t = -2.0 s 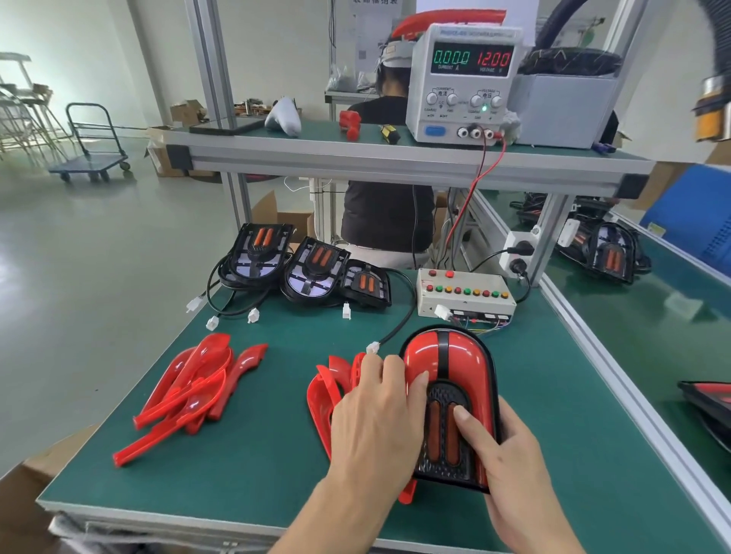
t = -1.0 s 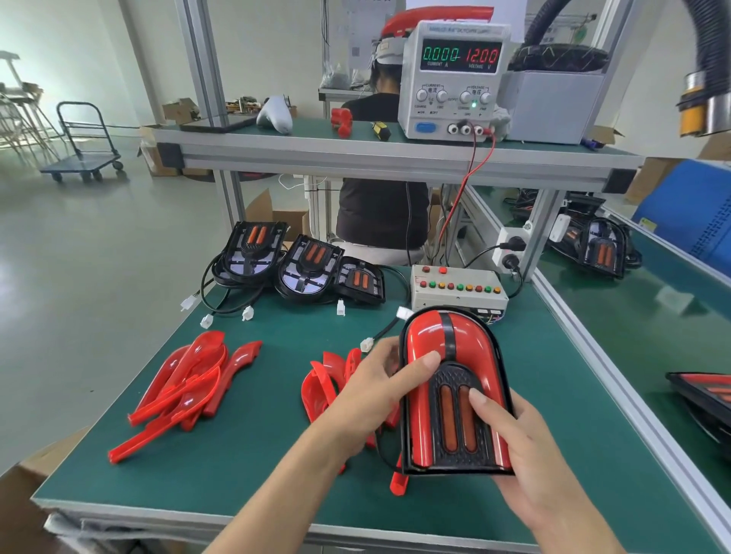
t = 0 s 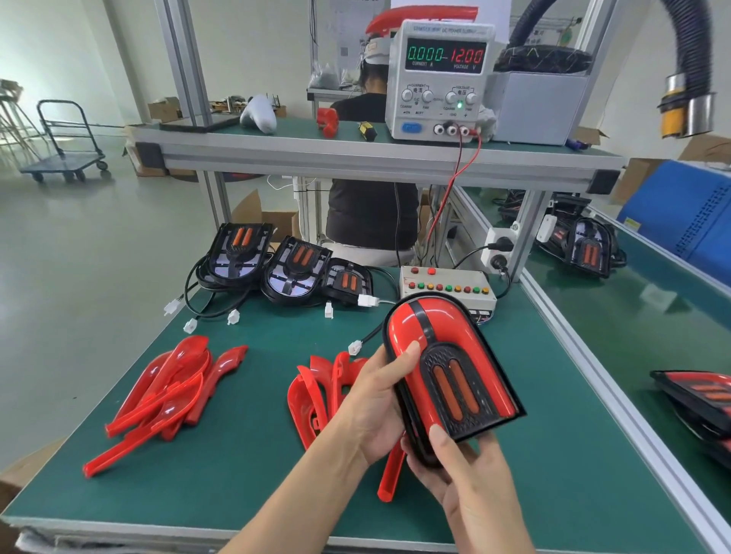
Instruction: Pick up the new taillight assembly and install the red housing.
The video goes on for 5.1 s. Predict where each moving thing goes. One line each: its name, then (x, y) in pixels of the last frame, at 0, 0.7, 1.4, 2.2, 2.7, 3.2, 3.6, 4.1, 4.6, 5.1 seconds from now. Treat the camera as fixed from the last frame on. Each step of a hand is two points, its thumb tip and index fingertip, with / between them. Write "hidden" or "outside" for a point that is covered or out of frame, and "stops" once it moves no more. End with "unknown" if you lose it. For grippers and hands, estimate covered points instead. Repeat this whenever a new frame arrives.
black taillight assembly with cable: (449, 371) (441, 363) (425, 366) (411, 374) (405, 370) (407, 365) (415, 360) (427, 362) (486, 400) (546, 425)
curved red housing piece: (413, 371) (405, 363) (396, 367) (387, 375) (383, 374) (389, 372) (393, 369) (403, 366) (456, 407) (516, 433)
left hand: (426, 346)/(433, 345) (390, 309)/(423, 321) (375, 313)/(402, 323) (387, 322)/(404, 329) (384, 328)/(397, 325) (383, 321)/(399, 323) (401, 338)/(405, 328) (411, 362)/(406, 336) (472, 399)/(462, 368) (521, 401)/(503, 403)
right hand: (427, 443)/(435, 406) (411, 450)/(419, 408) (401, 449)/(411, 404) (396, 455)/(404, 415) (395, 456)/(402, 412) (394, 445)/(402, 410) (405, 448)/(414, 407) (415, 442)/(421, 410) (475, 473)/(470, 441) (555, 448)/(556, 456)

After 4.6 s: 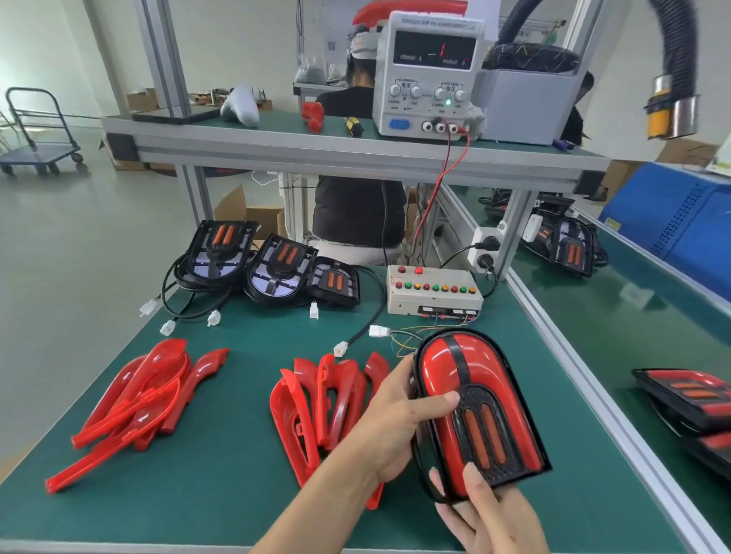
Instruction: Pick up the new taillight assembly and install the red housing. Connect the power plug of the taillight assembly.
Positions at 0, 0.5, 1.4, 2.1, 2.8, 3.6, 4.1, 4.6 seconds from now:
black taillight assembly with cable: (476, 411) (535, 432) (554, 409) stops
curved red housing piece: (443, 411) (503, 434) hidden hidden hidden hidden hidden hidden
white test connector with colored wires: hidden (462, 370) (462, 370) (445, 347) (431, 328) (427, 331) (428, 336) (426, 341)
left hand: (460, 403)/(450, 371) (507, 403)/(489, 404) (420, 336)/(422, 331) (442, 336)/(434, 346) (426, 323)/(422, 326) (421, 329)/(421, 330) (423, 334)/(425, 334) (420, 337)/(428, 340)
right hand: (462, 479)/(457, 444) (541, 450)/(541, 457) (466, 381)/(464, 386) (417, 363)/(425, 363) (433, 340)/(433, 351) (430, 346)/(444, 366) (432, 343)/(436, 362) (429, 343)/(435, 367)

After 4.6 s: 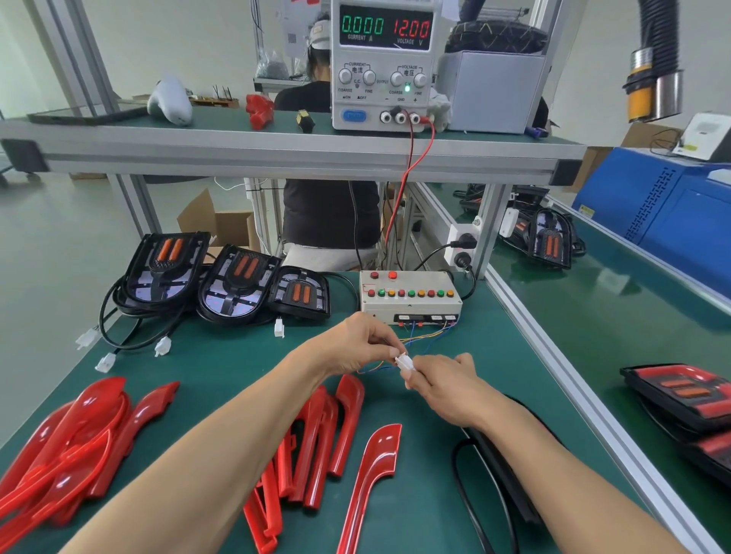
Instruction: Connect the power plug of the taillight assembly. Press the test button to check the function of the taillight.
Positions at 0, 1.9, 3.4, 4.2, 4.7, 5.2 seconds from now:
black taillight assembly with cable: (512, 457) (532, 452) (533, 455) (539, 454) stops
curved red housing piece: hidden (503, 452) (483, 454) stops
white test connector with colored wires: (401, 359) (407, 380) stops
left hand: (395, 354)/(404, 357) (363, 316)/(374, 297) (362, 319)/(374, 304) (371, 316)/(390, 288) (371, 316)/(390, 289) (390, 314)/(407, 289)
right hand: (405, 360)/(413, 386) (608, 473)/(585, 453) (549, 515)/(556, 454) (545, 508)/(560, 443) stops

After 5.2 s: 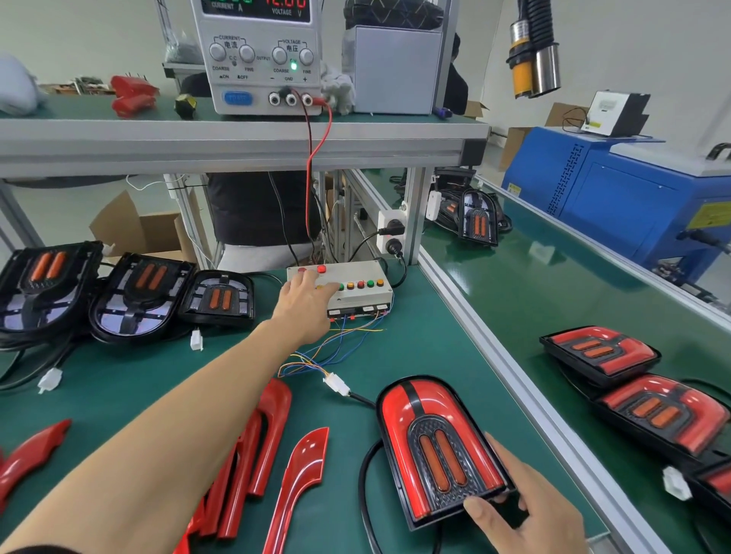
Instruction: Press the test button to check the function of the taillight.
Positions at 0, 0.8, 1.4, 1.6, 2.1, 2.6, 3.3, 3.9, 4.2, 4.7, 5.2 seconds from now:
black taillight assembly with cable: (442, 448) (438, 446) (443, 446) (444, 446) (449, 452) (440, 460) (440, 460) (440, 460) (440, 460) (440, 460) (437, 487)
white test connector with colored wires: (331, 380) (331, 380) (331, 380) (331, 380) (331, 380) (336, 375) hidden hidden hidden (349, 400) (349, 400)
left hand: (316, 311)/(334, 282) (346, 309)/(369, 281) (347, 312)/(369, 281) (347, 311)/(370, 280) (366, 322)/(369, 325) (335, 379)/(340, 366) (348, 355)/(341, 368) (348, 352)/(336, 370) (347, 351)/(335, 369) (317, 365)/(327, 338) (362, 474)/(365, 449)
right hand: (467, 494)/(480, 423) (471, 491)/(482, 425) (471, 493)/(475, 434) (469, 491)/(477, 432) (471, 494)/(481, 424) (485, 452)/(485, 401) (341, 360)/(355, 370) (348, 355)/(347, 368) (353, 355)/(346, 366) (471, 375)/(472, 360) (474, 463)/(473, 483)

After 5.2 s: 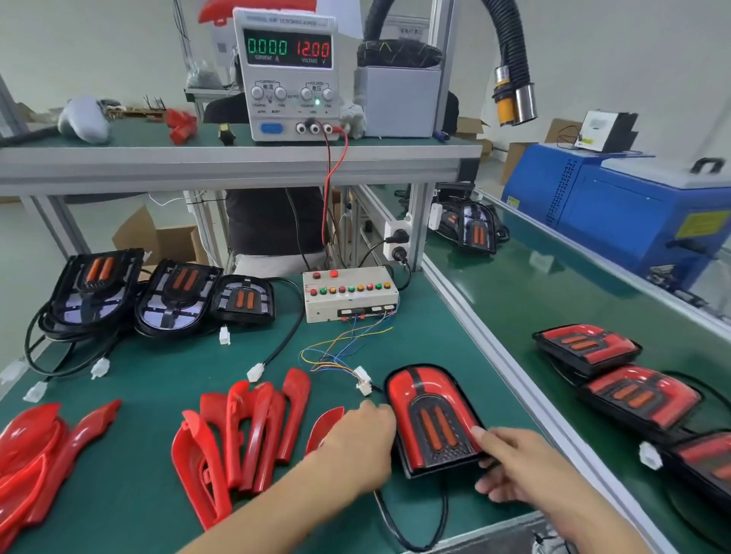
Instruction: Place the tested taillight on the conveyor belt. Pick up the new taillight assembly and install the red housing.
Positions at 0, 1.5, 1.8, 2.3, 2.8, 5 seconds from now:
black taillight assembly with cable: (434, 418) (621, 356) (643, 297) (612, 315) (604, 323) hidden
curved red housing piece: (407, 420) (583, 331) (622, 285) (591, 307) (592, 309) hidden
left hand: (374, 444)/(375, 425) (495, 332)/(512, 349) (473, 391)/(501, 398) (460, 441)/(492, 443) (437, 453)/(472, 453) unknown
right hand: (469, 434)/(469, 453) (586, 376)/(566, 369) (618, 298)/(616, 310) (602, 308)/(603, 317) (615, 318)/(618, 344) unknown

